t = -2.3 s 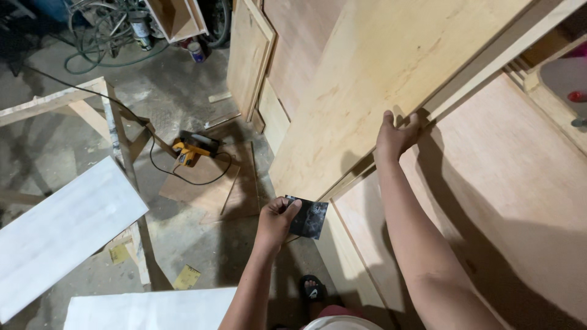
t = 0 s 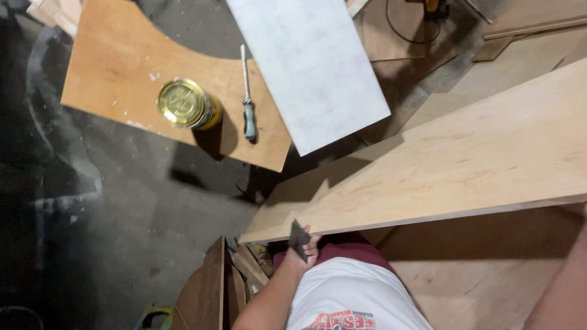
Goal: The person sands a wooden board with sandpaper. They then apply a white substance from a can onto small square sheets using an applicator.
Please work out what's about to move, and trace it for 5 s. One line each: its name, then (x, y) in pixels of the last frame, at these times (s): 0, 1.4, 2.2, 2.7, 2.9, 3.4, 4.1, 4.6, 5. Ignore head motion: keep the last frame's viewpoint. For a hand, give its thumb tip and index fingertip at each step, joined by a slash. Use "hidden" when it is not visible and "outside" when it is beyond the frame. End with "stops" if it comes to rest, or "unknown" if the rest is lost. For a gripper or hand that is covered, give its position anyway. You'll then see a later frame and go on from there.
long plywood board: (449, 165) (306, 229) (208, 241) (112, 246) (72, 237) (1, 225) outside outside outside
dark metal scraper blade: (299, 239) (206, 311) (108, 296) (7, 270) outside outside outside outside outside
left hand: (308, 230)/(313, 235) (199, 298)/(207, 299) (96, 292)/(112, 290) outside/(11, 264) outside outside outside outside outside
right hand: outside (372, 212)/(372, 211) (277, 226)/(279, 224) (173, 235)/(181, 236) (150, 235)/(158, 238) (85, 226)/(93, 230) outside outside outside

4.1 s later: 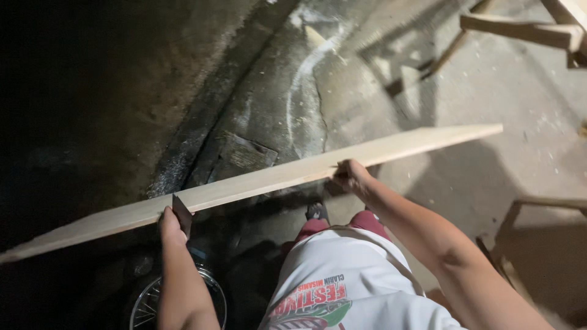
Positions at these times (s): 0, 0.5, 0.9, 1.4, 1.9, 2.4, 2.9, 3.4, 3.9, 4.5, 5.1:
long plywood board: (271, 179) (262, 133) (365, 40) outside outside outside outside outside outside outside outside
dark metal scraper blade: (182, 215) (190, 241) (289, 179) (422, 84) (526, 19) (555, 73) (535, 86) (456, 145) (452, 129) (432, 139) (480, 121)
left hand: (172, 202)/(178, 212) (189, 229)/(178, 223) (281, 159)/(276, 157) (410, 61)/(415, 77) outside/(514, 2) (556, 43)/(557, 43) (547, 66)/(562, 71) (436, 117)/(446, 101) (436, 117)/(460, 114) (438, 119)/(434, 131) (485, 100)/(484, 110)
right hand: (336, 164)/(338, 170) (317, 89)/(315, 86) outside outside outside outside outside outside outside outside outside

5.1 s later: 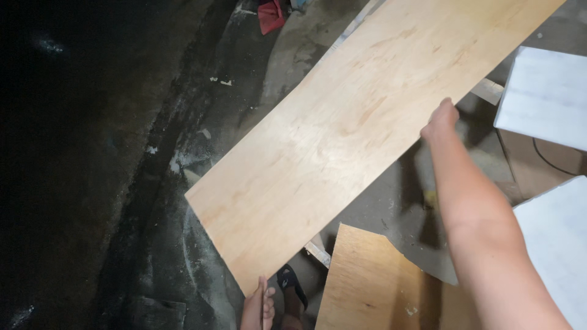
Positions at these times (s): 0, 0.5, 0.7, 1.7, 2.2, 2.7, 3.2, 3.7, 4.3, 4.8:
long plywood board: (376, 96) (389, 99) (384, 96) (376, 88) (372, 111) stops
dark metal scraper blade: (262, 307) (253, 305) (256, 296) (273, 288) (232, 280) (187, 256) (206, 200) (198, 139) (195, 139) (214, 155)
left hand: (264, 282)/(270, 286) (248, 274)/(265, 284) (250, 279)/(260, 285) (278, 271)/(282, 272) (237, 262)/(244, 267) (192, 234)/(205, 236) (212, 176)/(221, 180) (211, 125)/(218, 132) (212, 126)/(216, 137) (233, 141)/(236, 151)
right hand: (442, 103)/(439, 103) (414, 140)/(418, 134) (403, 152)/(425, 143) (381, 159)/(387, 158) (256, 240)/(264, 215) (259, 198)/(270, 180) (300, 163)/(319, 150) (315, 127)/(336, 129) (355, 132)/(381, 136) (252, 87)/(260, 80)

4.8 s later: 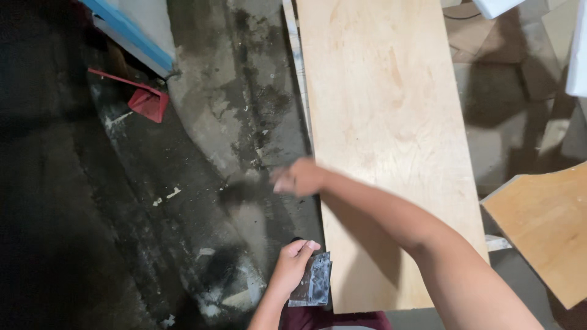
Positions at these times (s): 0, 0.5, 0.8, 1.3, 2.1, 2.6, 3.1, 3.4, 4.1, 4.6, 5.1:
dark metal scraper blade: (312, 280) (332, 292) (327, 293) (284, 289) (306, 266) (303, 267) (304, 263) (297, 256) (402, 266) (459, 276) (463, 230)
left hand: (313, 249)/(321, 253) (324, 267)/(327, 277) (321, 272)/(320, 283) (292, 265)/(295, 272) (317, 246)/(320, 246) (315, 248)/(318, 249) (311, 242)/(312, 249) (305, 237)/(305, 246) (411, 242)/(407, 253) (458, 250)/(460, 265) (460, 203)/(462, 219)
right hand: (281, 185)/(272, 171) (344, 86)/(355, 64) (301, 145)/(297, 131) (385, 206)/(383, 192) (447, 279)/(466, 264) (336, 267)/(350, 241) (471, 280)/(484, 264) (401, 280)/(421, 263) (487, 270)/(473, 258) (537, 190)/(520, 186) (531, 57)/(513, 60)

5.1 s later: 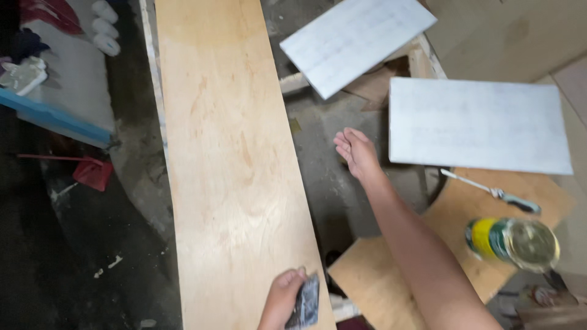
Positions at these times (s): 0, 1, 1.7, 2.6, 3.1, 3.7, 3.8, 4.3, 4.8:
dark metal scraper blade: (305, 302) (309, 289) (241, 304) outside outside outside outside outside outside
white painted panel: (360, 39) (367, 34) (284, 175) outside outside (205, 291) (217, 275) (270, 227) (286, 255)
left hand: (305, 273)/(306, 290) (304, 274)/(313, 285) (219, 282)/(230, 254) outside outside outside outside outside outside
right hand: (347, 133)/(344, 132) (349, 70)/(348, 73) (322, 221)/(318, 209) (250, 315)/(256, 297) outside/(265, 316) (283, 308)/(284, 290) (287, 296)/(291, 277) (323, 253)/(327, 235) (356, 287)/(354, 267)

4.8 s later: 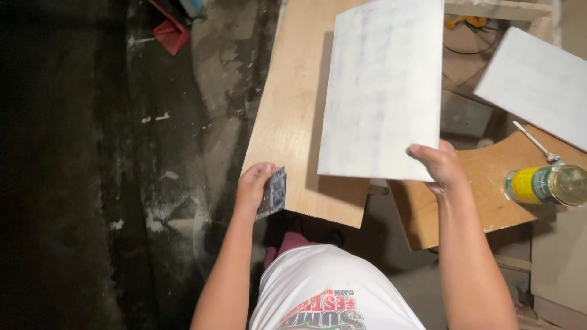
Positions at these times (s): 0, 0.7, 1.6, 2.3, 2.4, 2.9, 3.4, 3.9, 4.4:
dark metal scraper blade: (272, 193) (246, 217) (274, 151) stops
white painted panel: (385, 92) (361, 115) (350, 104) (368, 116) (366, 118) (356, 122) (339, 116) (339, 117) (325, 118)
left hand: (272, 172)/(274, 168) (252, 186)/(262, 173) (275, 142)/(269, 125) (292, 211)/(286, 189) (287, 206)/(284, 190) (297, 211)/(298, 205) (256, 173)/(257, 170) (246, 171)/(248, 167) (254, 176)/(246, 173)
right hand: (412, 155)/(413, 146) (402, 178)/(402, 175) (372, 161)/(373, 162) (392, 171)/(394, 171) (394, 172)/(396, 172) (392, 174)/(391, 173) (383, 176)/(378, 168) (380, 176)/(380, 176) (365, 178)/(365, 172)

